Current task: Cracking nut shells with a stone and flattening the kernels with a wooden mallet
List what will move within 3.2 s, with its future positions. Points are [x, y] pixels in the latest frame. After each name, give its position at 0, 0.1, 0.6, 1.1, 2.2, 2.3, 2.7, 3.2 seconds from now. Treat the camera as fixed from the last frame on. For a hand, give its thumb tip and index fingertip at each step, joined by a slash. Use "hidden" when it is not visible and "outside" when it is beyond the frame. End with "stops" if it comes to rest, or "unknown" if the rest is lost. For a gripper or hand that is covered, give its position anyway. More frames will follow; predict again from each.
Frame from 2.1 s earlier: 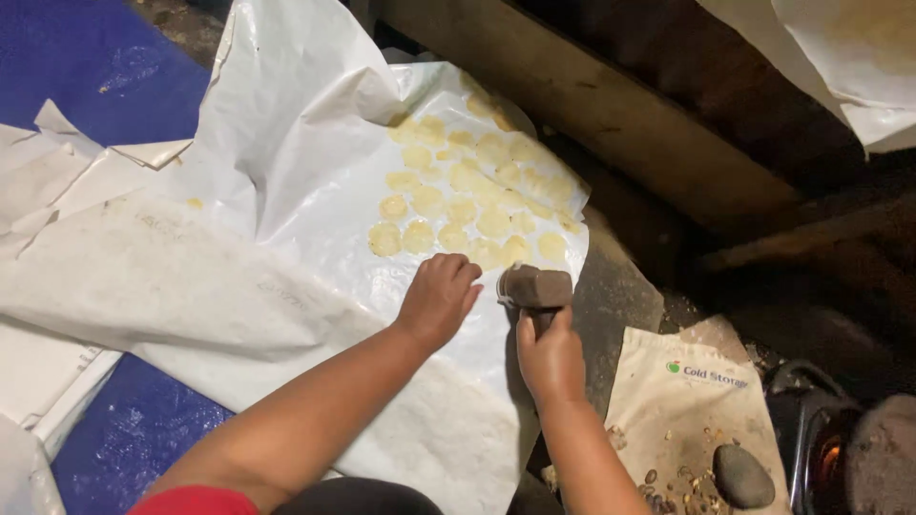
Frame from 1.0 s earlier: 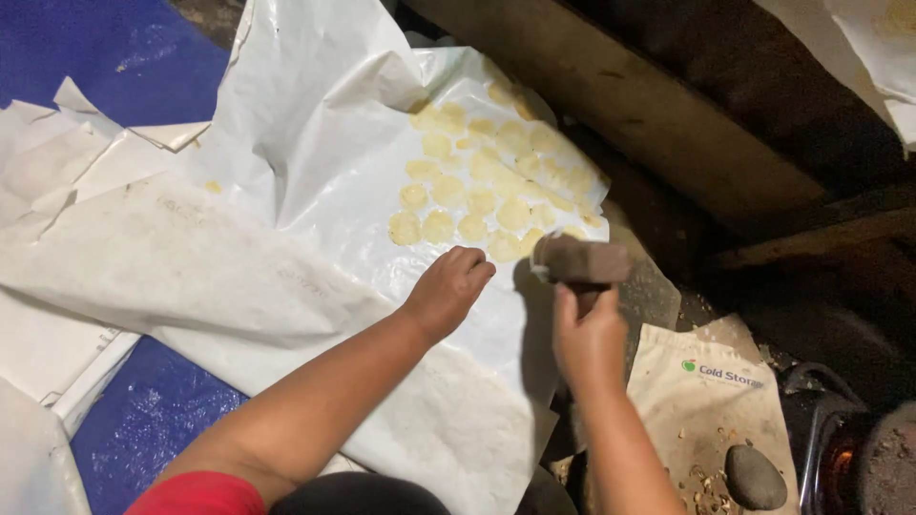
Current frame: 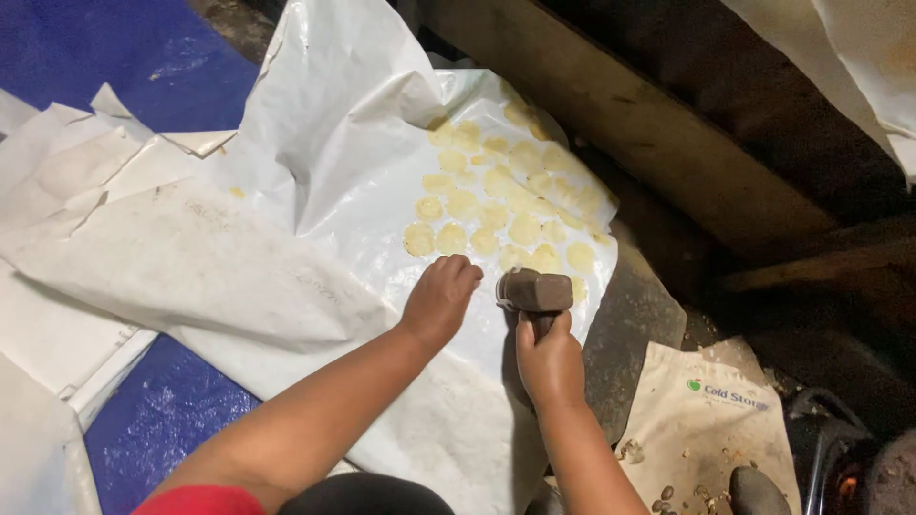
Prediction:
wooden mallet: [538, 298] [541, 293] [581, 284] [539, 283] [624, 214] [625, 233] [536, 240] [515, 256]
left hand: [473, 281]/[477, 278] [467, 288]/[475, 281] [490, 272]/[505, 257] [459, 273]/[461, 268] [469, 265]/[483, 240] [482, 271]/[486, 246] [452, 244]/[442, 209] [450, 243]/[443, 207]
right hand: [527, 324]/[559, 313] [526, 314]/[549, 325] [559, 311]/[578, 309] [529, 305]/[560, 298] [595, 221]/[603, 245] [590, 248]/[587, 263] [516, 262]/[546, 277] [503, 285]/[534, 279]

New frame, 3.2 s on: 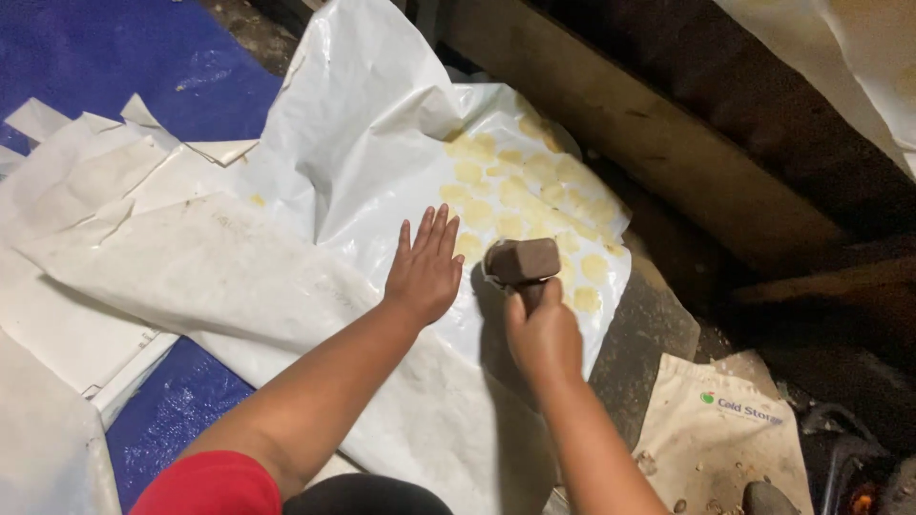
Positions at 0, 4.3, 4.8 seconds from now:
wooden mallet: [524, 270] [567, 316] [567, 316]
right hand: [512, 299]/[542, 293] outside outside

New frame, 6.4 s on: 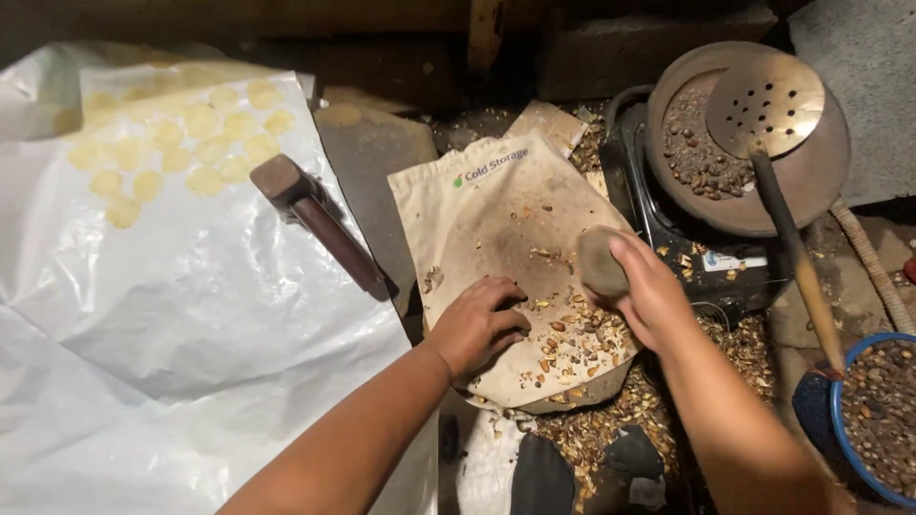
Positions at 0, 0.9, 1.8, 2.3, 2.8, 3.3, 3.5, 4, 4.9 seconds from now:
dark rounded stone: [603, 262] [585, 327] [564, 277] [555, 275] [551, 277] [536, 279] [547, 271] [539, 299] [540, 295]
left hand: [523, 338]/[523, 321] [519, 298]/[519, 279] [513, 290]/[511, 277] [532, 293]/[521, 275] [506, 289]/[505, 281] [499, 302]/[495, 277] [499, 297]/[499, 284] [511, 296]/[503, 288] [513, 298]/[503, 291]
right hand: [604, 230]/[603, 216] [572, 336]/[588, 314] [549, 291]/[564, 263] [557, 295]/[565, 256] [541, 293]/[547, 258] [531, 297]/[528, 266] [544, 289]/[550, 256] [535, 323]/[530, 294] [535, 318]/[537, 278]

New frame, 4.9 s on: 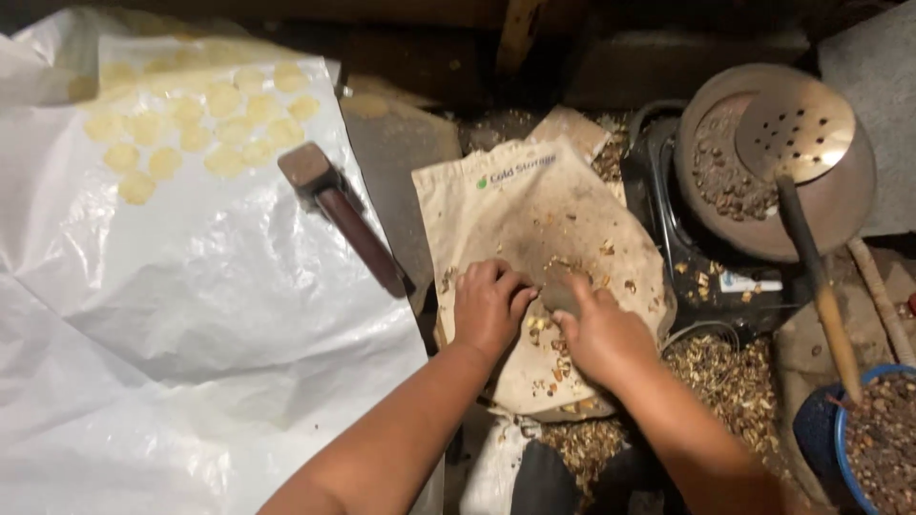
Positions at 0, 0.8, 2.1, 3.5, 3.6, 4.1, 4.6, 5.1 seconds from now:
dark rounded stone: [561, 295] [551, 291] [557, 274] [540, 289] [548, 282] [540, 268] [599, 259] [595, 270]
left hand: [534, 295]/[525, 288] [524, 292]/[517, 287] [509, 289]/[512, 271] [514, 289]/[504, 281] [515, 295]/[503, 272] [512, 312]/[499, 266] [509, 312]/[499, 267] [562, 318]/[566, 309]
right hand: [557, 317]/[561, 277] [547, 315]/[551, 278] [550, 290]/[564, 261] [540, 315]/[536, 280] [545, 308]/[550, 271] [540, 288]/[544, 251] [591, 294]/[587, 242] [579, 346]/[583, 334]

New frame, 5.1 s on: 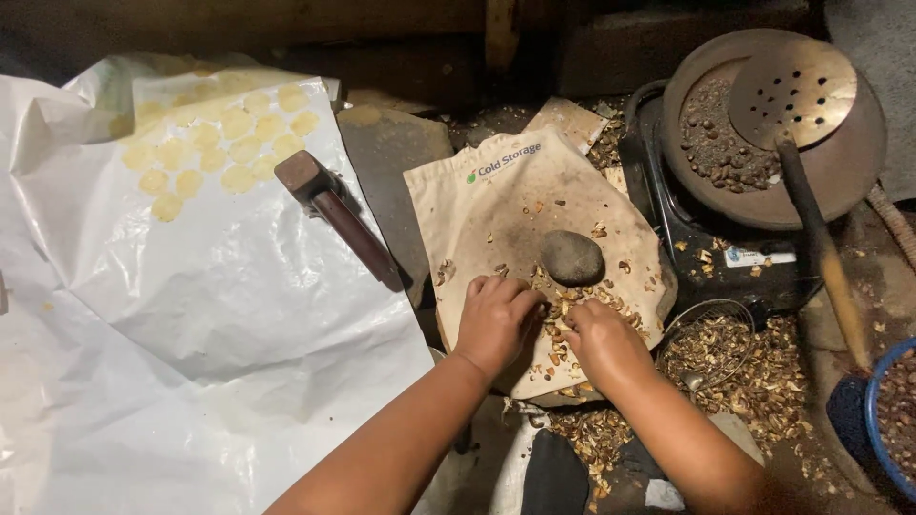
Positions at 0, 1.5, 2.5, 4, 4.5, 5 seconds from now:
handful of pale nut kernels: [519, 313] [519, 313] [519, 313] hidden [527, 319] [497, 293]
left hand: [540, 310]/[545, 301] [502, 327]/[486, 348] [490, 324]/[486, 334] [503, 292]/[498, 282] [503, 291]/[527, 295] [501, 269]/[516, 275]
right hand: [571, 338]/[574, 325] [555, 312]/[561, 309] [541, 333]/[540, 322] [515, 325]/[510, 322] [533, 327]/[515, 313] [654, 301]/[636, 288]

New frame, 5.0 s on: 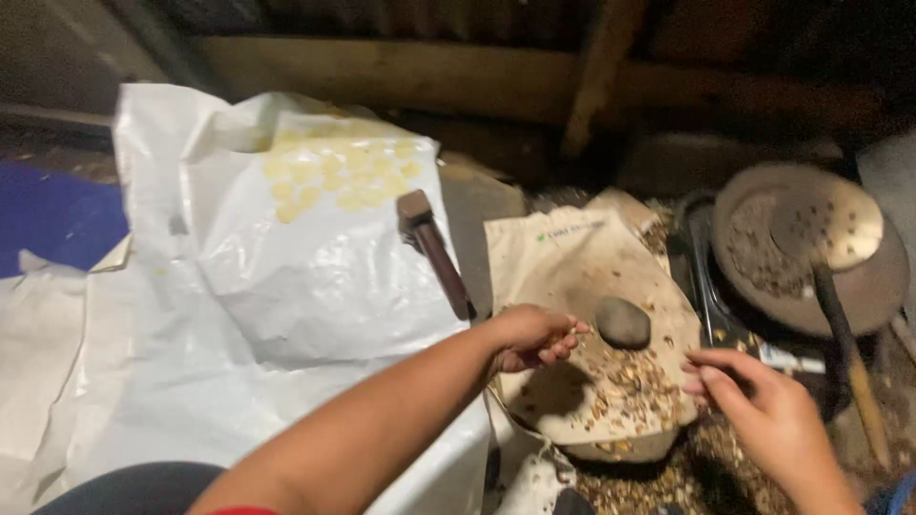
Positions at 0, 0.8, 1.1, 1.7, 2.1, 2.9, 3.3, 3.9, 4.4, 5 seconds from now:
wooden mallet: [431, 246] [443, 229] [441, 135] [439, 156] [440, 100] [407, 150] [409, 195] [414, 187] [400, 189] [387, 199]
left hand: [571, 320]/[583, 329] [352, 203]/[360, 199] [409, 194]/[408, 196] [387, 202]/[384, 198] [427, 195]/[418, 192] [391, 203]/[387, 202] [370, 213]/[372, 209] [375, 203]/[372, 201] [364, 218]/[369, 209] [334, 205]/[338, 194]
right hand: [712, 376]/[695, 363] [432, 251]/[455, 247] [439, 153]/[448, 163] [423, 173]/[458, 176] [430, 122]/[459, 134] [383, 168]/[432, 164] [400, 208]/[437, 202] [405, 205]/[440, 198] [390, 205]/[420, 213] [380, 218]/[406, 221]

